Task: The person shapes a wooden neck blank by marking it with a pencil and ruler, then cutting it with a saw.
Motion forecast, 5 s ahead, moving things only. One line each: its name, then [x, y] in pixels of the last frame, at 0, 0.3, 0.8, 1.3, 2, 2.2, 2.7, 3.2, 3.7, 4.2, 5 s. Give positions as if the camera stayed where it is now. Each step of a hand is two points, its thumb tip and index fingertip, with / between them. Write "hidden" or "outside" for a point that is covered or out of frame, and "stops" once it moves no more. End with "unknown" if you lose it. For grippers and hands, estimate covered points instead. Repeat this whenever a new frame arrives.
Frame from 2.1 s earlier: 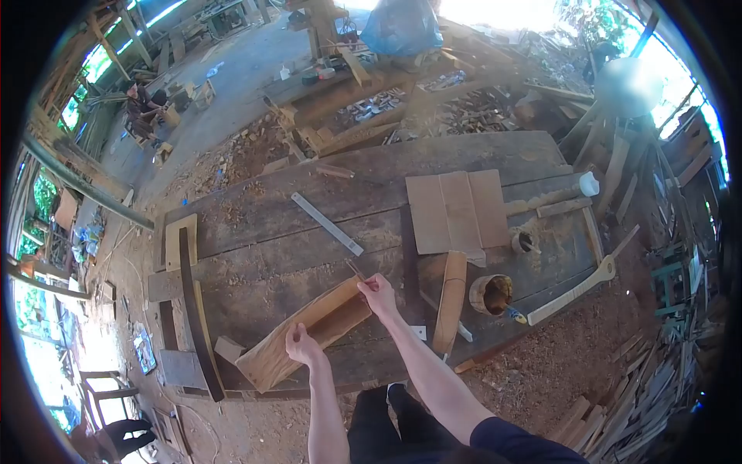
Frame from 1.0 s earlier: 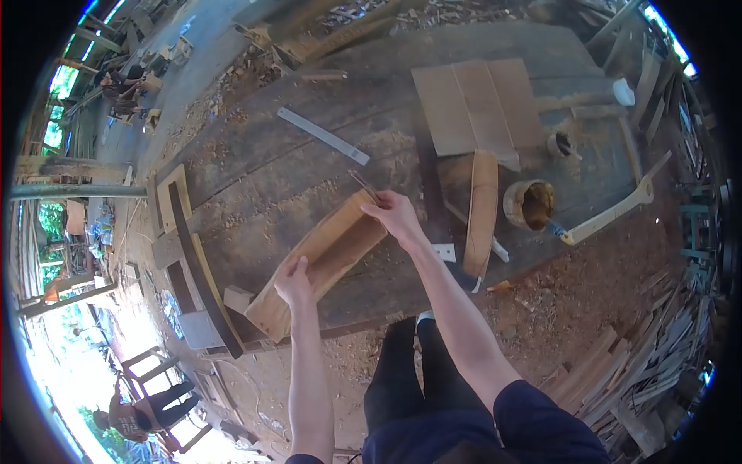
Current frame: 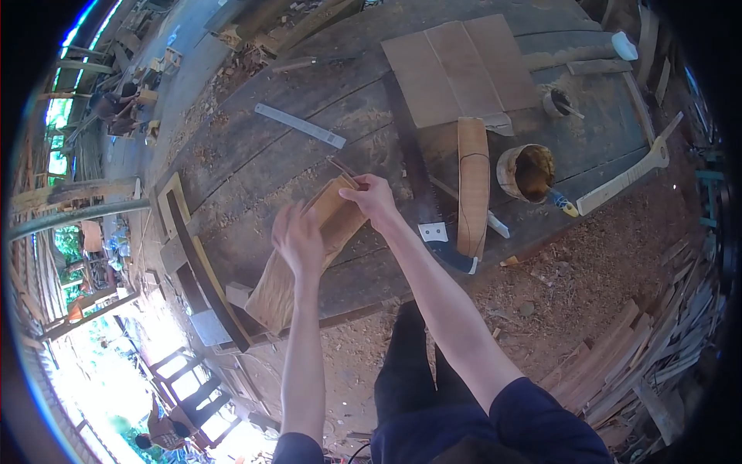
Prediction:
wooden neck blank: [308, 249] [303, 254] [298, 255] [297, 255] [297, 253] [299, 253] [295, 257] [296, 256] [296, 259] [296, 253] [297, 250]
hand saw: [416, 177] [416, 177] [416, 175] [415, 175] [395, 228] [398, 231] [381, 213] [394, 224] [397, 224] [376, 208] [386, 220]
left hand: [311, 213]/[298, 202] [333, 180]/[327, 184] stops
right hand: [340, 193]/[349, 183] [340, 192]/[349, 184] [431, 240]/[450, 226] [431, 250]/[451, 228] [428, 271]/[430, 274] [431, 270]/[433, 273] [409, 247]/[415, 254] [420, 257]/[425, 266] [424, 257]/[428, 266] [401, 236]/[408, 247] [412, 244]/[417, 254]

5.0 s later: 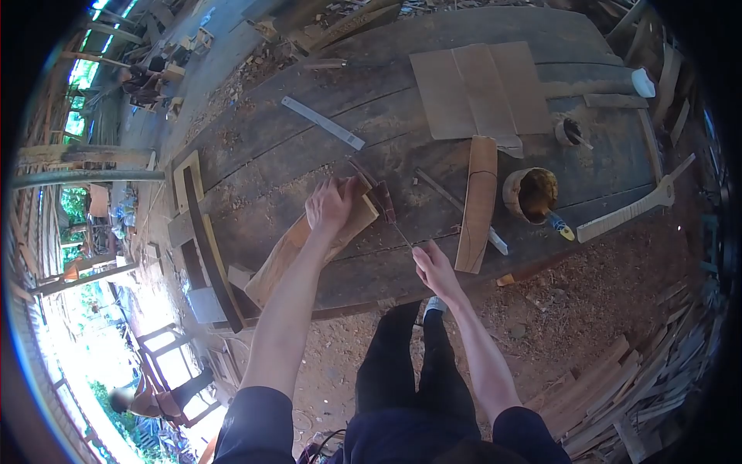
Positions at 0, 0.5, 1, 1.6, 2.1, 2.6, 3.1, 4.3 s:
wooden neck blank: [305, 239] [306, 240] [311, 237] [316, 248] [315, 251] [315, 251] stops
hand saw: [393, 223] [397, 233] [413, 258] [411, 261] [417, 264] [413, 258] [403, 245] [403, 251]
left hand: [353, 180]/[342, 184] [351, 179]/[341, 184] [351, 180]/[341, 184] [364, 194]/[350, 196] [363, 193]/[349, 195] [363, 195]/[352, 196] stops
right hand: [414, 247]/[418, 258] [419, 261]/[421, 269] [436, 298]/[439, 301] [431, 304]/[428, 310] [438, 298]/[433, 307] [433, 291]/[429, 301] [420, 273]/[417, 287] [427, 279]/[423, 291]

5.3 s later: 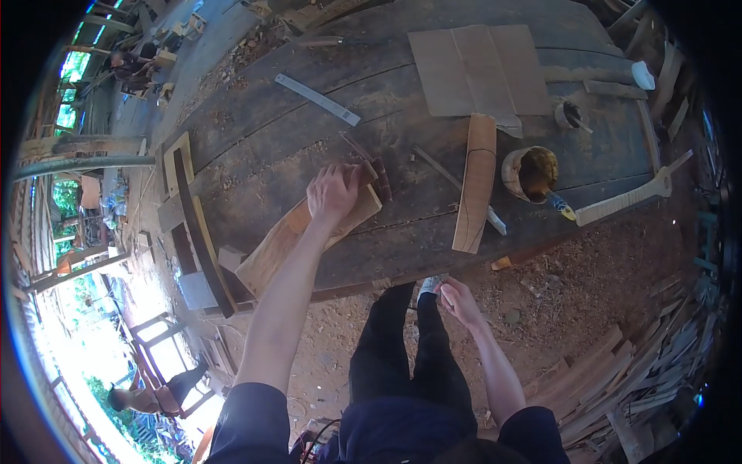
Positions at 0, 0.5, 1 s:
hand saw: [414, 247] [395, 217] [400, 226]
right hand: [443, 284]/[436, 293] [415, 247]/[412, 261] [422, 258]/[419, 271]

